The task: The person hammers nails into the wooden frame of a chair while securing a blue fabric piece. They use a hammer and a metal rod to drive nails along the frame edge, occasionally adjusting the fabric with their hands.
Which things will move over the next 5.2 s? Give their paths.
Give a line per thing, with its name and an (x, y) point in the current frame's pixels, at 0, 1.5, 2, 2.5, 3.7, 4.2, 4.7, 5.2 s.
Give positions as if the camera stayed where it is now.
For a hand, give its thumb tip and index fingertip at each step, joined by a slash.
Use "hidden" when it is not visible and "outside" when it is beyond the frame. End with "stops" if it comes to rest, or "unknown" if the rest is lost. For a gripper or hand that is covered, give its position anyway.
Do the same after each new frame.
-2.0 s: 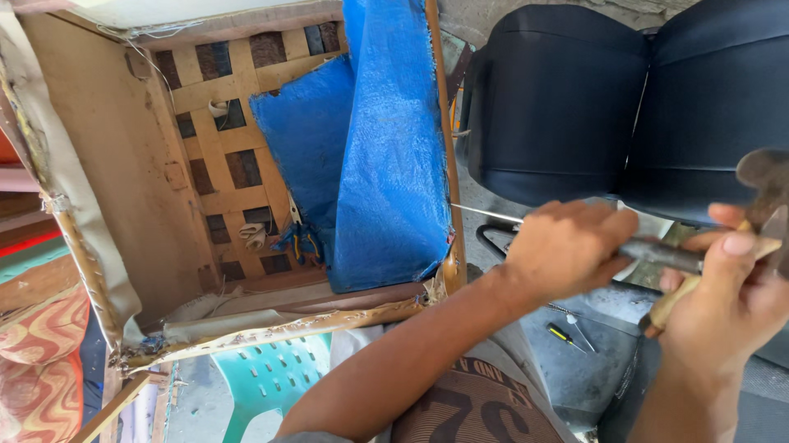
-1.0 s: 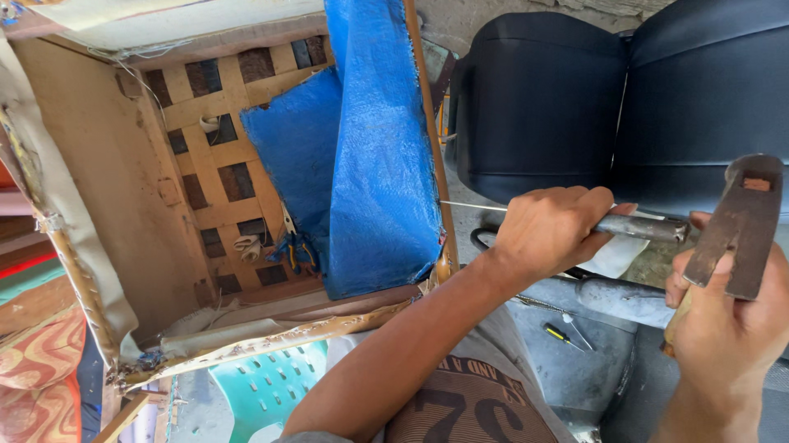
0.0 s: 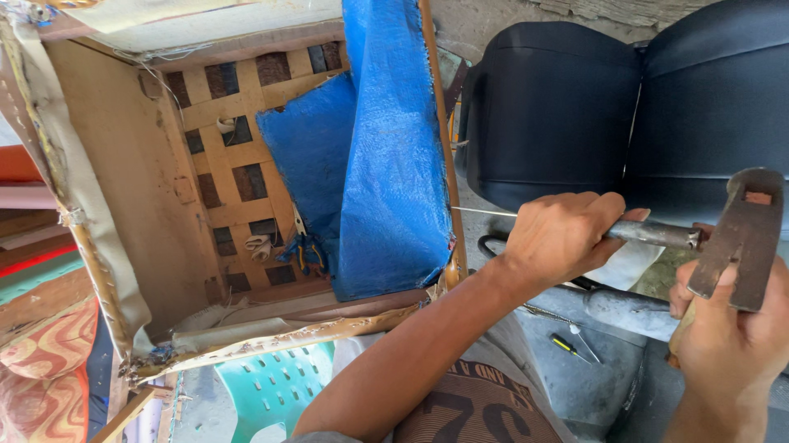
claw hammer with wooden handle: (727, 261) hidden hidden (705, 185) (658, 188) (709, 149) (666, 183) (623, 234)
long metal rod with grey handle: (579, 224) hidden hidden (571, 176) (544, 179) (543, 166) (512, 172) (556, 173)

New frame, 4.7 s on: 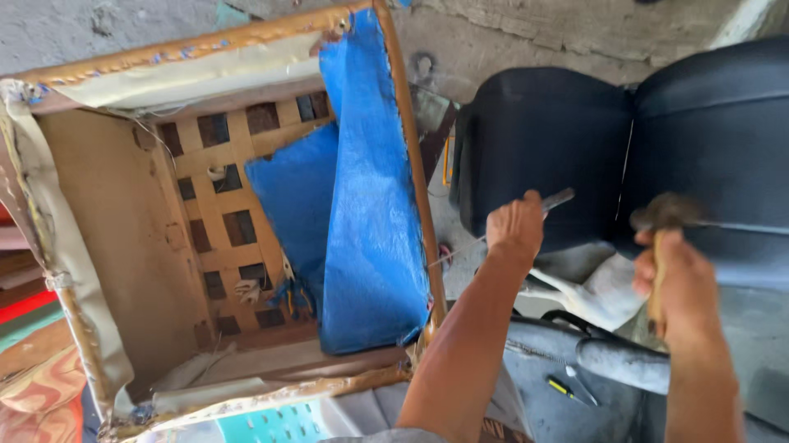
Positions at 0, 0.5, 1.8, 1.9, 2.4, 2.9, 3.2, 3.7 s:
claw hammer with wooden handle: (663, 246) (622, 296) (665, 294) (665, 294) (666, 238) (683, 234) (652, 240) (623, 308)
long metal rod with grey handle: (508, 225) (551, 230) (557, 257) (556, 257) (548, 234) (538, 233) (525, 234) (484, 221)
left hand: (539, 216)/(528, 213) (584, 226)/(563, 223) (610, 265)/(587, 250) (608, 262)/(585, 247) (590, 231)/(569, 226) (576, 231)/(556, 225) (559, 230)/(542, 228) (498, 211)/(497, 209)
right hand: (671, 230)/(641, 243) (629, 281)/(601, 284) (688, 283)/(643, 278) (687, 284)/(644, 281) (697, 234)/(666, 243) (701, 210)/(669, 222) (649, 227)/(629, 242) (628, 297)/(605, 299)

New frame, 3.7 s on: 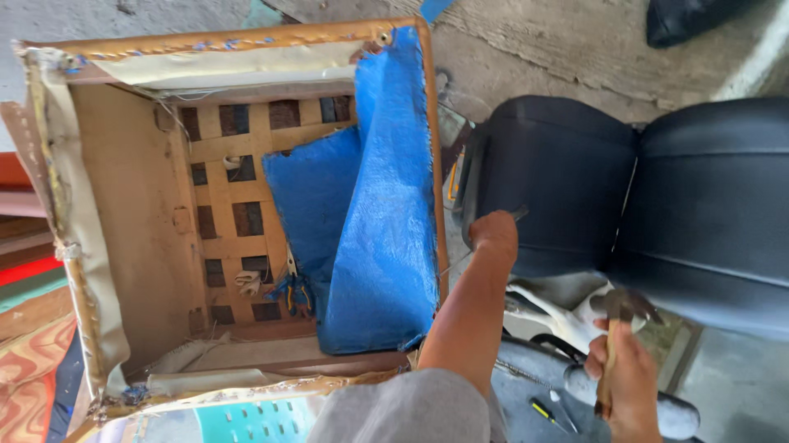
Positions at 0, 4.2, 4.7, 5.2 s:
blue tarp fabric: (366, 215) (366, 215) (366, 215) (359, 192)
left hand: (503, 231)/(502, 229) (453, 251)/(448, 224) (446, 254)/(443, 235) (414, 229)/(412, 215)

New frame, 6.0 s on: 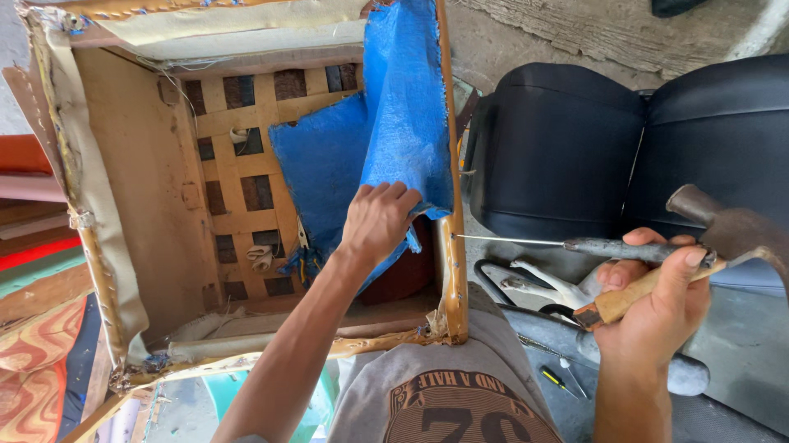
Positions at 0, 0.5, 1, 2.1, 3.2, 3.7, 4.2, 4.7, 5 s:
claw hammer with wooden handle: (693, 265) (690, 257) (692, 245) (691, 245) (675, 261) outside (788, 308) (694, 241) (710, 258)
long metal rod with grey handle: (586, 247) (581, 229) (575, 222) (572, 224) (562, 242) (556, 246) (556, 234) (564, 206) (557, 187)
left hand: (415, 213)/(414, 204) (415, 253)/(425, 243) (406, 235)/(412, 223) (411, 245)/(419, 229) (534, 254)/(551, 203) (591, 245)/(558, 248) (603, 228)/(558, 237) (607, 193)/(568, 206) (585, 186)/(571, 187)
right hand: (699, 259)/(673, 250) (699, 246)/(668, 238) (673, 234)/(656, 223) (661, 236)/(649, 222) (618, 250)/(622, 237) (744, 333)/(734, 336) (682, 291)/(721, 277) (666, 250)/(692, 243) (664, 258)/(686, 241)

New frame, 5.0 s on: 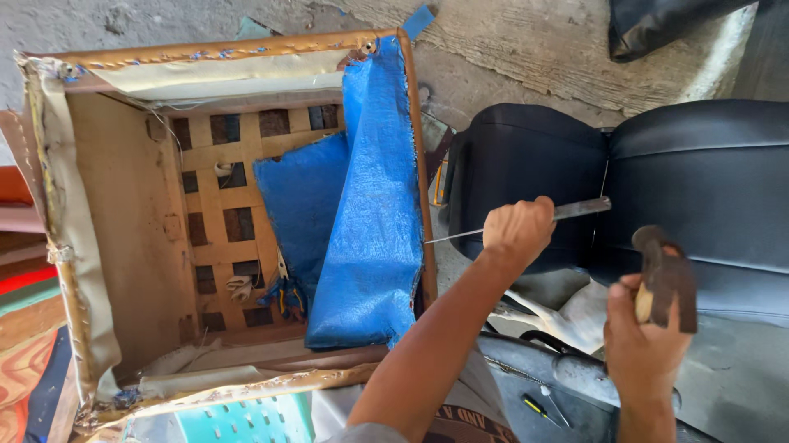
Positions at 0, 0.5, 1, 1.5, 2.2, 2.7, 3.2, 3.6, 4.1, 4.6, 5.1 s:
claw hammer with wooden handle: (656, 289) (625, 338) (606, 331) (613, 339) (600, 333) (604, 334) (643, 324) (635, 314) (625, 310) (613, 251) (596, 277)
long metal rod with grey handle: (524, 221) (480, 226) (518, 238) (463, 220) (509, 267) (458, 339) (533, 250) (536, 247) (522, 241) (515, 231) (450, 233)
left hand: (549, 220)/(536, 221) (495, 222)/(492, 221) (535, 234)/(528, 227) (477, 217)/(472, 210) (547, 279)/(532, 264) (493, 338)/(469, 330) (562, 257)/(550, 247) (558, 253)/(557, 242) (550, 244)/(542, 238) (545, 233)/(528, 227) (477, 238)/(462, 243)
right hand: (616, 289)/(634, 273) (595, 340)/(602, 334) (575, 331)/(579, 326) (583, 344)/(596, 318) (572, 334)/(576, 326) (579, 332)/(581, 326) (658, 319)/(625, 305) (650, 310)/(616, 299) (640, 301)/(609, 293) (616, 235)/(592, 242) (598, 263)/(575, 266)

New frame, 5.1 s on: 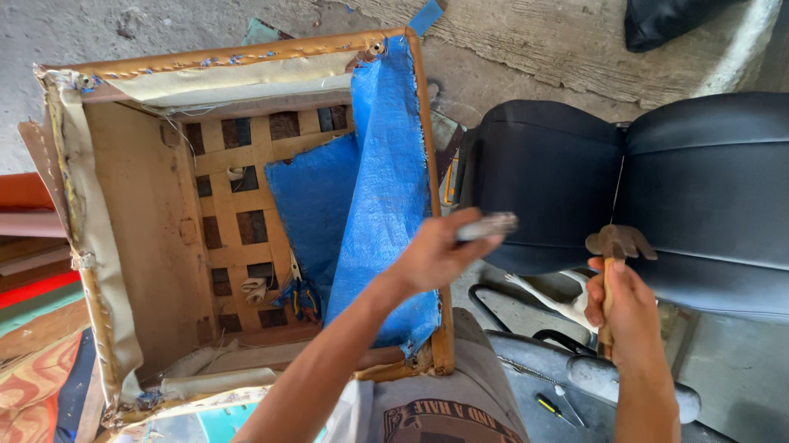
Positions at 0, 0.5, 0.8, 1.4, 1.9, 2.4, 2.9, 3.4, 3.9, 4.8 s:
claw hammer with wooden handle: (613, 277) (581, 297) (577, 294) (543, 318) (567, 321) (537, 342) (525, 338) (490, 333) (425, 282) (347, 205)
long metal rod with grey handle: (462, 234) (309, 240) (342, 248) (475, 268) (525, 279) (483, 304) (480, 301) (442, 284) (325, 292) (229, 329)
blue tarp fabric: (366, 209) (365, 202) (370, 194) (361, 210) (365, 208) (368, 194) (367, 198) (362, 211) stops
left hand: (490, 239)/(475, 244) (328, 213)/(332, 249) (409, 226)/(399, 246) (497, 292)/(500, 288) (408, 241)/(392, 230) (386, 215)/(378, 211) (388, 237)/(379, 214) (449, 282)/(461, 284) (329, 285)/(335, 270) (236, 333)/(219, 307)
right hand: (615, 263)/(591, 265) (581, 282)/(558, 285) (580, 282)/(556, 282) (507, 331)/(518, 313) (532, 325)/(544, 322) (505, 360)/(517, 343) (500, 358)/(511, 324) (478, 360)/(490, 321) (425, 306)/(416, 280) (349, 220)/(351, 193)

